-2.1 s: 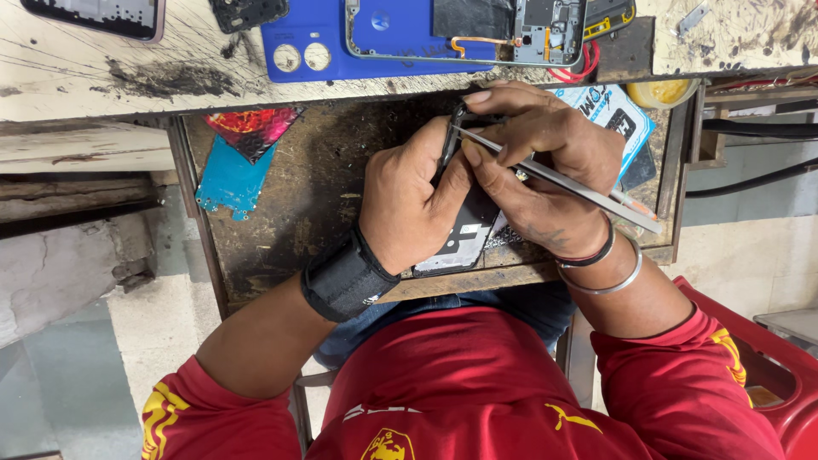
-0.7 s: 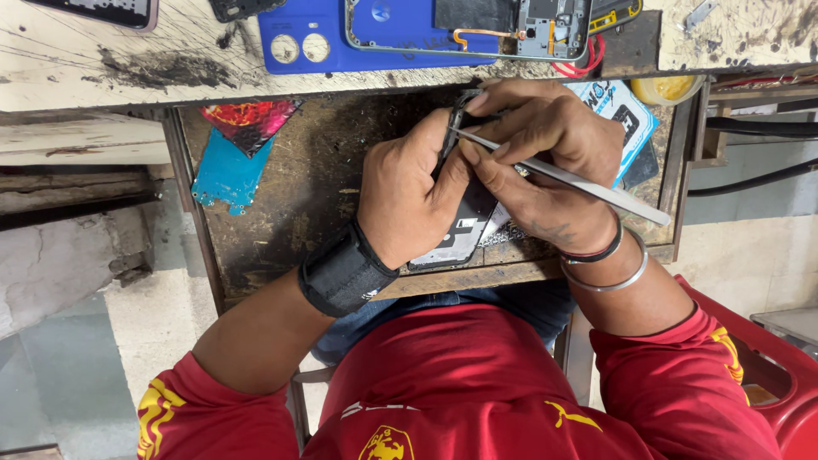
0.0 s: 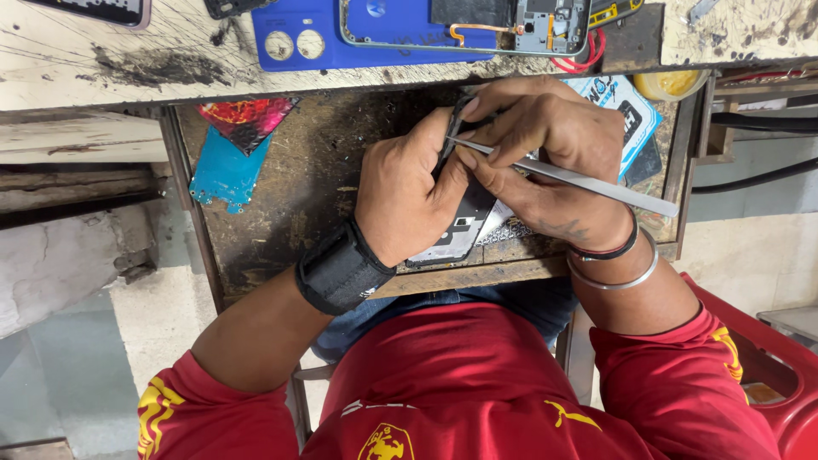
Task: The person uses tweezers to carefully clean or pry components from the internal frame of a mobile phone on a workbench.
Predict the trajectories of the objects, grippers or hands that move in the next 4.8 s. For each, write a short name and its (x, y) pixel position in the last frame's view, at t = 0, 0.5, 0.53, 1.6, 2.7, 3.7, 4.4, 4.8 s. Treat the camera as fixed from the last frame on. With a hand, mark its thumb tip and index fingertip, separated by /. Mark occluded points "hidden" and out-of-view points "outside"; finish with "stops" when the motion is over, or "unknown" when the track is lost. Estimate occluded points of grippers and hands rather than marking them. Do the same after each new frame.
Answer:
black phone inner frame: (474, 187) (480, 185) (480, 185) (481, 176) (482, 146) (494, 146) (507, 127) (509, 132)
metal tweezers: (565, 175) (573, 168) (573, 167) (746, 142) (535, 153) (542, 135) (591, 90) (591, 109)
left hand: (474, 149)/(471, 115) (479, 147)/(479, 121) (479, 147)/(480, 122) (464, 118)/(476, 113) (428, 81)/(420, 69) (445, 96)/(415, 108) (395, 51)/(395, 60) (430, 80)/(414, 46)
right hand: (459, 151)/(493, 159) (469, 131)/(509, 139) (470, 130)/(510, 139) (660, 87)/(660, 85) (501, 133)/(503, 137) (515, 128)/(503, 120) (541, 101)/(534, 124) (545, 112)/(517, 88)

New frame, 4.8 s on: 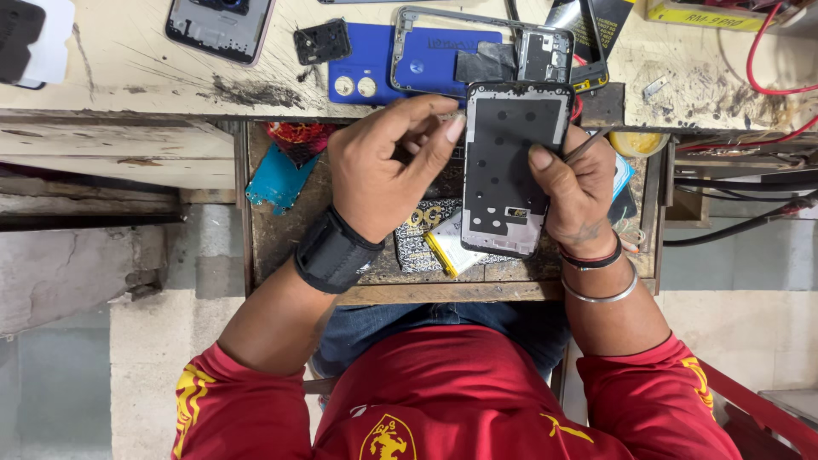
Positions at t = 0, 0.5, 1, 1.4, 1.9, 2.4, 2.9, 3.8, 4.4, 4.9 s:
black phone inner frame: (511, 169) (497, 181) (485, 177) (483, 176) (485, 179) (486, 178) (502, 188) (506, 193) (510, 197) (509, 183)
metal tweezers: (573, 155) (543, 193) (520, 212) (514, 215) (514, 216) (517, 212) (545, 183) (547, 171) hidden hidden
left hand: (456, 122)/(447, 99) (447, 132)/(442, 120) (448, 137)/(435, 139) (446, 139)/(428, 154) (450, 144)/(430, 157) (449, 145)/(434, 148) (458, 121)/(440, 125) (458, 130)/(437, 143) (459, 139)/(432, 165) (458, 137)/(432, 158)
right hand: (538, 154)/(518, 137) (512, 172)/(518, 188) (499, 194)/(514, 202) (495, 205)/(520, 209) (493, 208)/(514, 209) (494, 199)/(538, 212) (523, 178)/(512, 177) (523, 169)/(526, 179) (526, 167)/(501, 158) (534, 168)/(513, 155)

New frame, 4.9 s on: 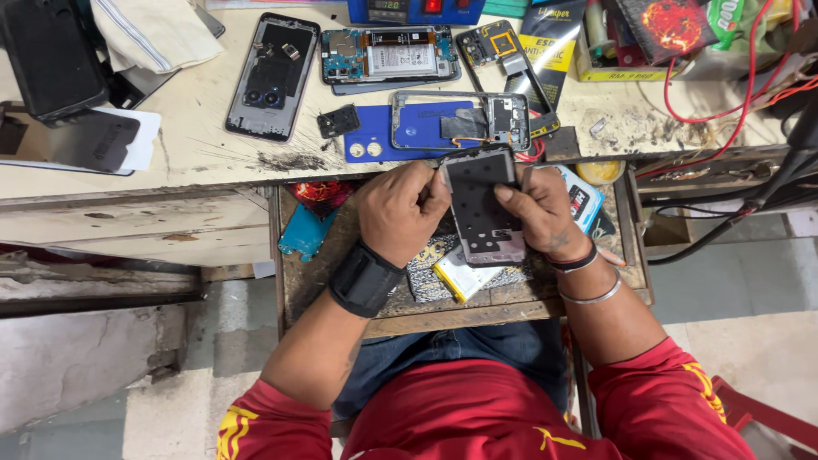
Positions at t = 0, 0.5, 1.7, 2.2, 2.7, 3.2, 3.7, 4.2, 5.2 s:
black phone inner frame: (486, 204) (491, 192) (489, 194) (484, 197) (472, 198) (458, 209) (457, 210) (457, 211) (493, 205)
metal tweezers: hidden (539, 169) (535, 182) (529, 194) (502, 239) (478, 256) (478, 257) (478, 257) (535, 224)
left hand: (440, 171)/(423, 188) (461, 185)/(442, 160) (443, 172)/(440, 160) (445, 178)/(440, 164) (448, 195)/(432, 196) (447, 204)/(429, 203) (450, 203)/(427, 204) (449, 208)/(428, 203) (447, 190)/(443, 186)
right hand: (505, 194)/(488, 187) (515, 180)/(494, 160) (509, 182)/(501, 184) (502, 192)/(496, 192) (480, 215)/(512, 228) (458, 234)/(493, 238) (456, 245)/(494, 241) (455, 243)/(493, 239) (503, 204)/(513, 216)

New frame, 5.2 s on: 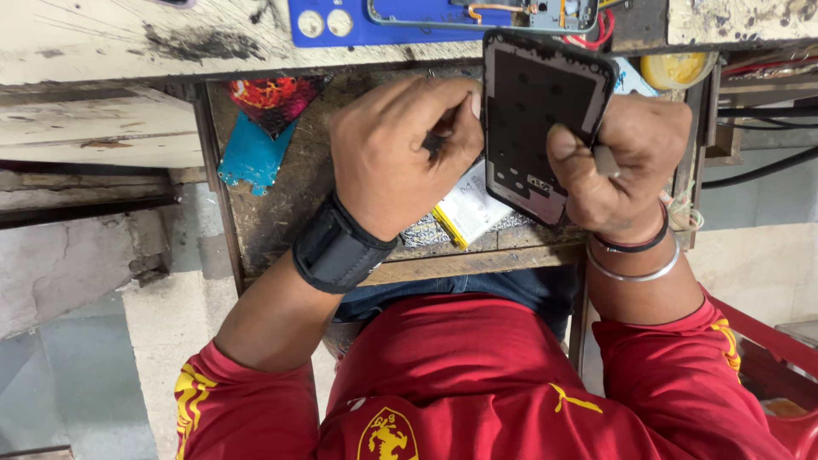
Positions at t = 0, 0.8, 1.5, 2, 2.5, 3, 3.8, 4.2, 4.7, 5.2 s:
black phone inner frame: (539, 125) (535, 132) (525, 115) (497, 137) (504, 145) (503, 148) (500, 155) (510, 158) (515, 162) (511, 188)
metal tweezers: (606, 162) (608, 138) (643, 83) (646, 118) (641, 134) (642, 135) (629, 137) (619, 138) (639, 145) (632, 148)
left hand: (470, 99)/(464, 93) (476, 84)/(467, 77) (497, 109)/(506, 69) (500, 102)/(499, 83) (507, 110)/(504, 107) (506, 116)/(500, 113) (509, 122)/(497, 123) (517, 130)/(505, 127) (519, 131)/(515, 116) (520, 149)/(512, 121)
right hand: (559, 127)/(568, 145) (565, 124)/(552, 124) (614, 92)/(570, 77) (582, 115)/(603, 89) (571, 95)/(589, 79) (573, 93)/(587, 89) (555, 89)/(569, 83) (548, 91)/(559, 85) (566, 89)/(583, 84) (536, 115)/(604, 103)

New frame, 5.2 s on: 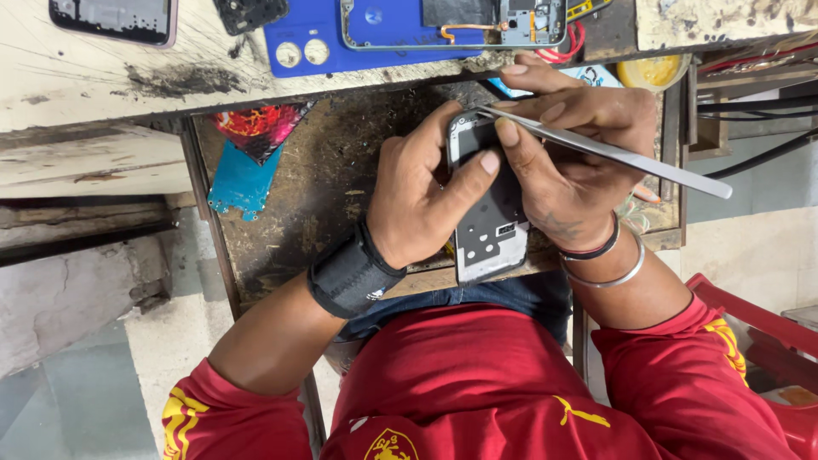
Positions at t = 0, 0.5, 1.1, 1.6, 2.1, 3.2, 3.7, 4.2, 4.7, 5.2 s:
black phone inner frame: (488, 195) (494, 171) (494, 165) (499, 161) (498, 159) (498, 162) (495, 162) stops
metal tweezers: (603, 151) (579, 167) (584, 172) (583, 171) (587, 169) (585, 175) (578, 178) (575, 179) (575, 174) (561, 181)
left hand: (493, 157)/(484, 129) (485, 150)/(478, 95) (494, 157)/(481, 98) (492, 148)/(484, 104) (492, 149)/(482, 113) (493, 151)/(486, 108) (491, 152)/(482, 107) (489, 150)/(482, 106) (488, 148)/(478, 113) (481, 156)/(477, 106)
right hand: (507, 122)/(571, 108) (483, 131)/(511, 124) (497, 131)/(533, 132) (498, 129)/(532, 140) (504, 131)/(538, 140) (503, 132)/(537, 143) (494, 135)/(524, 146) (492, 135)/(518, 147) (493, 133)/(526, 141) (471, 157)/(499, 160)

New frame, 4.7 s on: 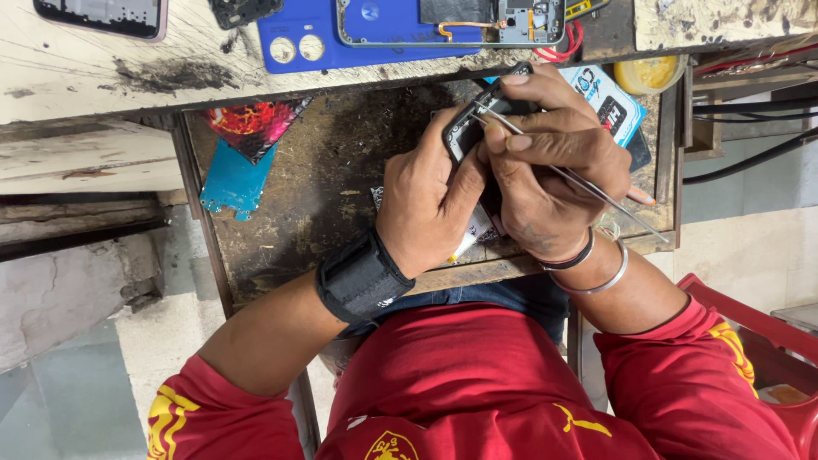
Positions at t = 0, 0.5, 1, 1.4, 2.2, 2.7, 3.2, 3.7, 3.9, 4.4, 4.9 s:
black phone inner frame: (491, 161) (487, 162) (487, 160) (488, 160) (484, 160) (485, 163) (487, 163) (493, 152) (503, 146) (482, 167) (479, 170)
metal tweezers: (573, 175) (558, 182) (563, 183) (560, 185) (555, 181) (561, 181) (564, 180) (576, 164) (604, 145) (601, 151) (592, 166)
left hand: (486, 149)/(476, 113) (478, 156)/(474, 106) (475, 158)/(472, 104) (483, 156)/(474, 101) (474, 150)/(471, 105) (479, 155)/(468, 99) (480, 158)/(472, 98) (492, 165)/(469, 88) (498, 163)/(483, 101) (478, 140)/(477, 92) (478, 146)/(481, 100)
right hand: (490, 133)/(524, 142) (468, 157)/(496, 160) (466, 161)/(498, 164) (477, 144)/(506, 159) (462, 160)/(494, 166) (464, 158)/(495, 165) (463, 161)/(495, 165) (487, 137)/(525, 142) (526, 114)/(573, 113) (512, 114)/(543, 119) (493, 134)/(525, 139)

